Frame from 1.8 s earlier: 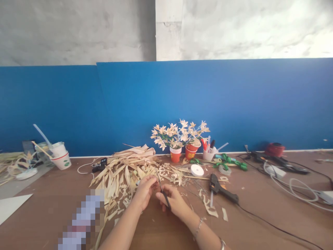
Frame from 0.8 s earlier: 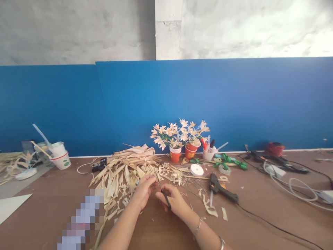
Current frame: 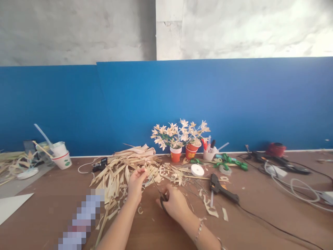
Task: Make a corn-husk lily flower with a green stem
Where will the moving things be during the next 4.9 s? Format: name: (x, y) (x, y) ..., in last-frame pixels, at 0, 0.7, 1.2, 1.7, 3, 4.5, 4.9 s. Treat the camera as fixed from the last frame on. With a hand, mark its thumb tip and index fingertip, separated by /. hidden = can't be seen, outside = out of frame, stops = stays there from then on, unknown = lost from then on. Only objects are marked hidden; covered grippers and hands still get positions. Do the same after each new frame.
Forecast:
black-handled scissors: (161, 197) (157, 208) (148, 219) (150, 215) stops
small corn-husk strip: (146, 171) (157, 174) (159, 181) (163, 188) (150, 179) (152, 171) (162, 181)
thin wire stem: hidden hidden hidden hidden hidden (179, 171) (166, 180)
left hand: (148, 172)/(146, 170) (157, 177)/(157, 174) (158, 184)/(159, 184) (163, 189)/(167, 191) (148, 180)/(151, 182) (150, 175)/(154, 172) (162, 183)/(166, 186)
right hand: (160, 202)/(164, 196) (156, 214)/(156, 205) (151, 218)/(150, 213) (187, 170)/(183, 171) (187, 171)/(183, 173) (182, 173)/(178, 173) (168, 182)/(163, 181)

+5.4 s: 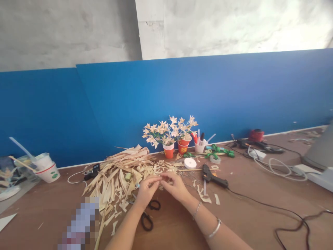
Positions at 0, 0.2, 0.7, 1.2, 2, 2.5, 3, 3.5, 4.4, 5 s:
left hand: (159, 181)/(163, 181) (160, 181)/(162, 182) (160, 180)/(161, 183) (153, 175)/(153, 176) (164, 185)/(164, 185) (163, 182)/(162, 183) (159, 177)/(158, 177) (160, 178)/(160, 178) (165, 185)/(160, 174) (163, 186)/(160, 176)
right hand: (163, 181)/(160, 176) (163, 179)/(159, 181) (162, 181)/(159, 179) (166, 173)/(166, 179) (162, 181)/(158, 185) (161, 180)/(160, 179) (159, 181)/(160, 178) (159, 180)/(161, 182) (160, 180)/(163, 183) (159, 185)/(157, 191)

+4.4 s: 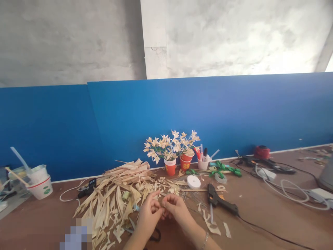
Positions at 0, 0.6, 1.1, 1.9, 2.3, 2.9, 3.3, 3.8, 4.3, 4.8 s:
small corn-husk strip: (160, 199) (159, 202) (158, 203) (162, 203) (163, 201) (157, 198) (156, 197) (154, 196) (159, 198) (158, 205)
left hand: (166, 208)/(161, 193) (163, 208)/(160, 196) (160, 202)/(160, 197) (162, 202)/(162, 199) (164, 202)/(166, 201) (158, 197)/(158, 201) (156, 198)/(156, 202) (155, 193)/(156, 203) (159, 197)/(158, 208) (160, 206)/(158, 214)
right hand: (160, 202)/(163, 205) (160, 207)/(157, 216) (163, 207)/(158, 213) (167, 205)/(164, 207) (167, 204)/(164, 207) (167, 199)/(166, 204) (169, 196)/(168, 201) (170, 195)/(168, 199) (164, 208)/(160, 210) (164, 218)/(160, 220)

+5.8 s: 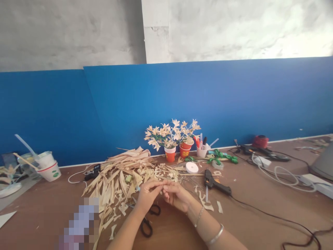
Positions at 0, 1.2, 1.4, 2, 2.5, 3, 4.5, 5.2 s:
small corn-husk strip: (163, 185) (160, 184) (161, 183) (158, 179) (158, 180) (158, 181) (159, 184) (157, 181)
left hand: (162, 186)/(165, 187) (159, 184)/(161, 186) (160, 185)/(163, 185) (157, 181)/(159, 184) (157, 181)/(158, 184) (157, 182)/(159, 185) (156, 180)/(159, 185) (159, 182)/(160, 176)
right hand: (163, 188)/(163, 185) (160, 183)/(162, 188) (162, 182)/(163, 187) (162, 181)/(164, 186) (163, 179)/(165, 184) (165, 177)/(168, 182) (162, 185)/(163, 190) (157, 180)/(159, 189)

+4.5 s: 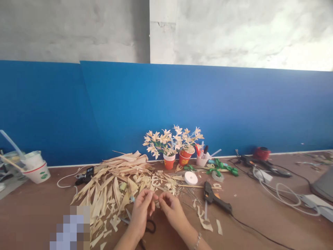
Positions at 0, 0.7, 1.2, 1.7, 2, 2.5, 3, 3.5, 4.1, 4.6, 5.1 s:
small corn-husk strip: (156, 196) (154, 193) (159, 189) (160, 191) (161, 194) (162, 195) (162, 196) (162, 196) (161, 194) (159, 192) (156, 190)
black hot glue gun: (213, 197) (213, 197) (213, 197) (213, 197) (213, 197) (213, 197) (213, 197) (213, 197) (213, 197) (212, 193) (212, 190)
left hand: (153, 192)/(155, 197) (156, 195)/(157, 185) (159, 194)/(162, 196) (160, 192)/(162, 199) (163, 194)/(163, 203) (164, 196)/(164, 205) (164, 195)/(164, 205) (162, 198)/(161, 193) (161, 198)/(162, 203) (158, 194)/(159, 198) (157, 191)/(157, 195)
right hand: (159, 197)/(159, 202) (155, 193)/(155, 203) (162, 189)/(162, 194) (164, 186)/(162, 187) (162, 188)/(164, 196) (163, 188)/(165, 194) (160, 191)/(165, 198) (162, 190)/(167, 196) (161, 189)/(167, 197) (196, 181)/(192, 180) (219, 197)/(214, 190)

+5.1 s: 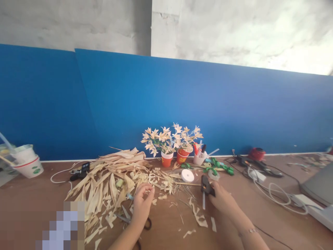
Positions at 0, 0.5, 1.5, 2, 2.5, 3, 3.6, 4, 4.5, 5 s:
black hot glue gun: (208, 187) (171, 191) (169, 196) (169, 197) (169, 197) (170, 197) (169, 197) (170, 196) (170, 196) (175, 190)
right hand: (214, 195)/(210, 187) (168, 195)/(170, 198) (165, 199)/(165, 202) (165, 199)/(165, 203) (165, 199)/(165, 203) (164, 198)/(165, 202) (165, 198)/(165, 202) (165, 198)/(164, 202) (165, 198)/(165, 202) (171, 196)/(172, 199)

